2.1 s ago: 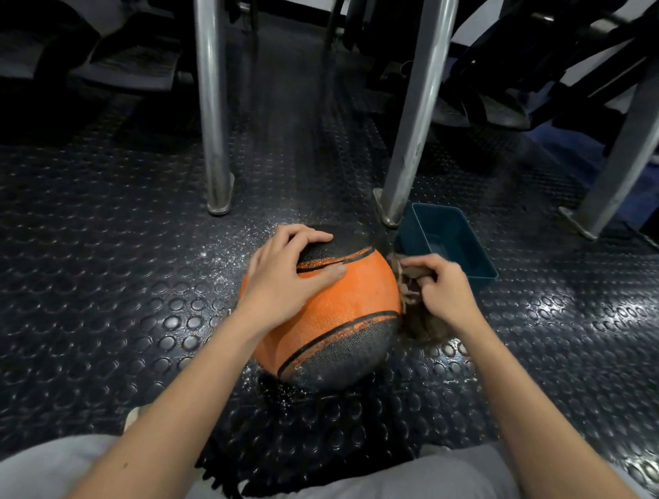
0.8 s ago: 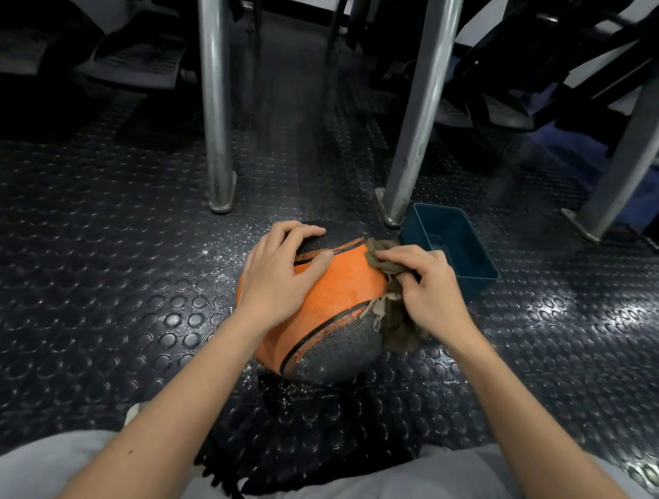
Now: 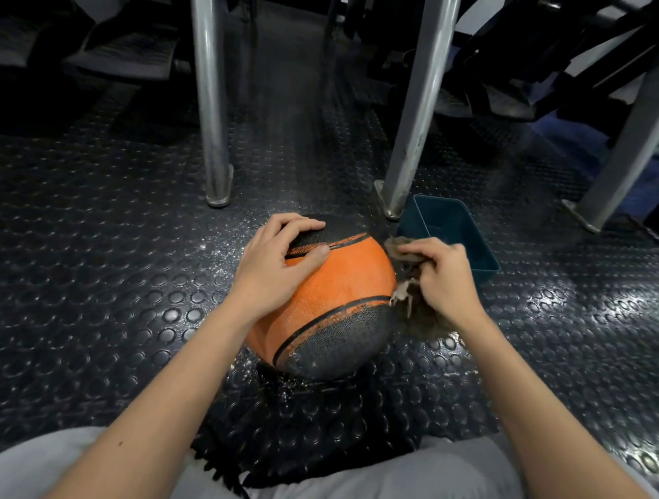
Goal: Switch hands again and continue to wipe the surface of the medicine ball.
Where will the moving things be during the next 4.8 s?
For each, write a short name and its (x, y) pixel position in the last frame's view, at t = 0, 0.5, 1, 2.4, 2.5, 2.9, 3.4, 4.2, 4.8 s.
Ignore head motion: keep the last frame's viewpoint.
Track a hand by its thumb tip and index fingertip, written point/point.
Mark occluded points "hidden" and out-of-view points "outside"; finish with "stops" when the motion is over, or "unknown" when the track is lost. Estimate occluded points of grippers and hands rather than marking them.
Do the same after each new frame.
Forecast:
olive-brown cleaning rag: (415, 289) (411, 258) (396, 286) (406, 263) (375, 263) (374, 260) (382, 278) (391, 257) (380, 289)
left hand: (327, 247)/(328, 223) (323, 254)/(325, 226) (326, 257)/(330, 230) (317, 231)/(318, 219) (313, 233)/(318, 219) (314, 231)/(318, 217) (313, 233)/(319, 218) (342, 252)/(344, 233) (338, 243)/(337, 226)
right hand: (433, 266)/(395, 246) (430, 244)/(400, 214) (410, 268)/(369, 251) (433, 258)/(396, 235) (402, 256)/(358, 234) (396, 258)/(355, 238) (399, 256)/(364, 240) (402, 238)/(368, 215) (397, 269)/(357, 252)

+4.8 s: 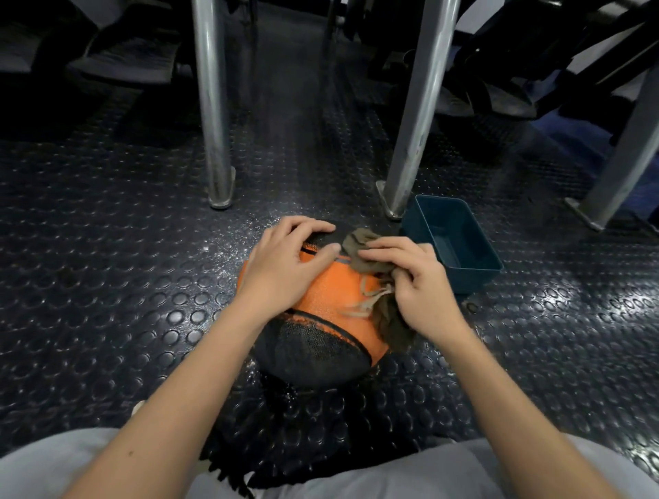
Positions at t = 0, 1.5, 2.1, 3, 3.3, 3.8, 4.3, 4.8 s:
orange and black medicine ball: (320, 305) (304, 296) stops
olive-brown cleaning rag: (383, 289) (390, 299) (377, 275) (379, 273) (396, 299) (397, 299) (394, 300) (359, 315)
left hand: (340, 244)/(340, 226) (319, 239)/(328, 223) (317, 235)/(326, 221) (316, 237)/(326, 221) (322, 238)/(331, 222) (320, 237)/(328, 222) (318, 237)/(327, 222) (342, 259)/(331, 215)
right hand: (400, 269)/(360, 252) (413, 272)/(379, 259) (400, 252)/(364, 235) (401, 256)/(366, 238) (413, 271)/(380, 255) (414, 269)/(384, 253) (413, 266)/(381, 250) (368, 294)/(346, 281)

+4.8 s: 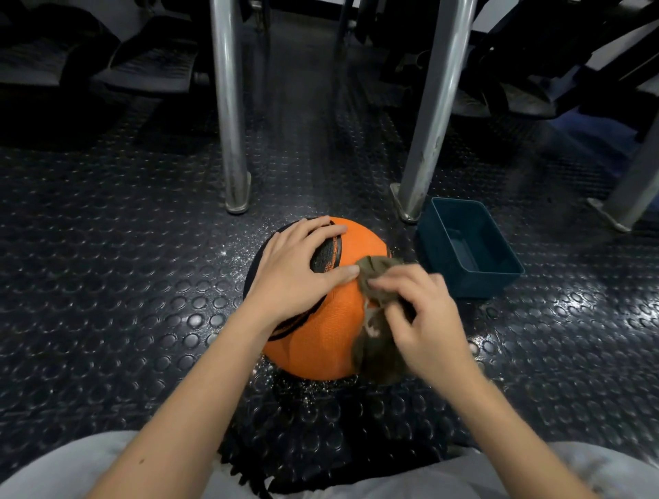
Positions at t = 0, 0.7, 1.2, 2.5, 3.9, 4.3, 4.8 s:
olive-brown cleaning rag: (378, 320) (394, 302) (395, 302) (384, 324) (359, 298) (411, 285) (414, 300)
left hand: (361, 264)/(349, 219) (364, 271)/(353, 223) (361, 270)/(351, 220) (364, 284)/(351, 222) (369, 300)/(350, 219) (373, 305)/(357, 222) (336, 272)/(335, 226)
right hand: (388, 299)/(365, 285) (409, 274)/(379, 261) (412, 273)/(381, 258) (398, 299)/(365, 295) (381, 273)/(347, 268) (414, 245)/(382, 230) (417, 265)/(393, 250)

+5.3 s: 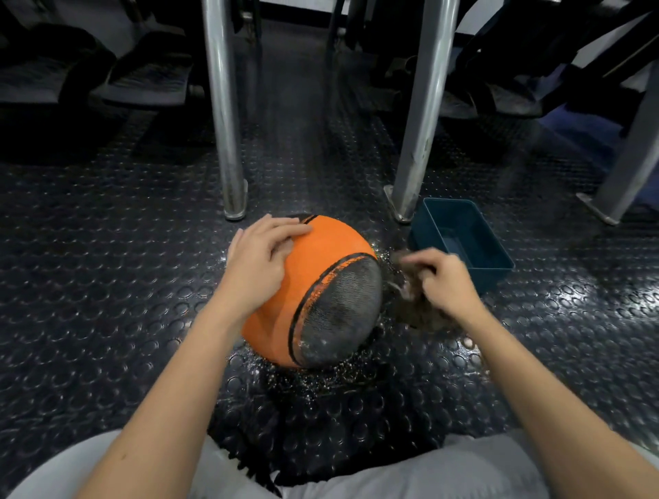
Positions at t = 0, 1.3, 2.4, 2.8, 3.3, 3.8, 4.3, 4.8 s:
olive-brown cleaning rag: (417, 295) (357, 278) (377, 303) (345, 290) (346, 291) (336, 285) (361, 267) (385, 285)
left hand: (285, 236)/(312, 223) (329, 241)/(326, 223) (318, 238)/(315, 221) (324, 241)/(316, 225) (316, 239)/(308, 225) (315, 241)/(311, 225) (314, 251)/(312, 233) (324, 251)/(323, 223)
right hand: (430, 275)/(402, 263) (375, 273)/(357, 252) (380, 275)/(365, 254) (349, 259)/(331, 247) (350, 267)/(335, 253) (343, 257)/(323, 246) (367, 242)/(343, 225) (392, 256)/(369, 240)

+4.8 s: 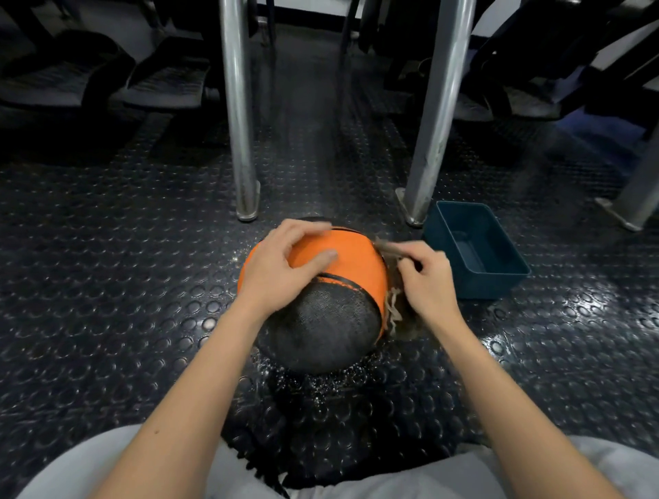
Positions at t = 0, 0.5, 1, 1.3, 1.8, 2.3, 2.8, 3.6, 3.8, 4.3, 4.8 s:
orange and black medicine ball: (315, 297) (307, 292) (298, 289) (295, 290) (356, 296) (336, 301) (340, 302) (344, 306) (344, 306) (347, 310) (356, 319)
olive-brown cleaning rag: (396, 288) (391, 302) (375, 306) (367, 312) (423, 291) (404, 283) (385, 283) (398, 294) (398, 287) (425, 293) (431, 297)
left hand: (336, 253)/(336, 225) (307, 247)/(302, 222) (267, 224)/(244, 233) (247, 227)/(247, 250) (295, 236)/(301, 239) (318, 232)/(308, 224) (332, 234)/(321, 222) (346, 240)/(336, 224) (342, 245)/(334, 228) (357, 250)/(342, 229) (369, 263)/(361, 237)
right hand: (404, 259)/(381, 242) (405, 281)/(391, 261) (386, 275)/(375, 261) (367, 277)/(362, 262) (419, 252)/(404, 230) (392, 250)/(367, 231) (382, 265)/(352, 262) (400, 272)/(369, 266) (404, 270)/(369, 265) (419, 259)/(391, 242) (421, 259)/(393, 245)

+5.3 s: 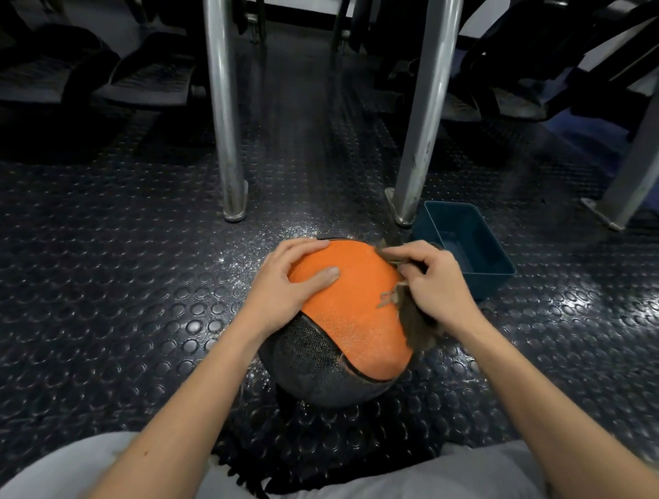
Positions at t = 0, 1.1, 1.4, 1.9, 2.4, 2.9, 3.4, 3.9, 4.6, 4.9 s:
olive-brown cleaning rag: (411, 302) (407, 292) (398, 303) (422, 310) (407, 281) (408, 291) (380, 288) (396, 287) (376, 293) (404, 276)
left hand: (342, 269)/(336, 240) (346, 273)/(341, 242) (343, 268)/(340, 241) (325, 256)/(337, 229) (333, 261)/(329, 237) (346, 270)/(333, 241) (346, 278)/(337, 245) (362, 276)/(346, 244) (328, 251)/(327, 235) (323, 249)/(321, 231)
right hand: (401, 264)/(375, 250) (394, 254)/(367, 239) (386, 266)/(358, 255) (409, 275)/(389, 255) (408, 254)/(383, 236) (395, 264)/(363, 249) (376, 269)/(338, 264) (390, 262)/(351, 253) (381, 274)/(337, 269) (419, 264)/(384, 252)

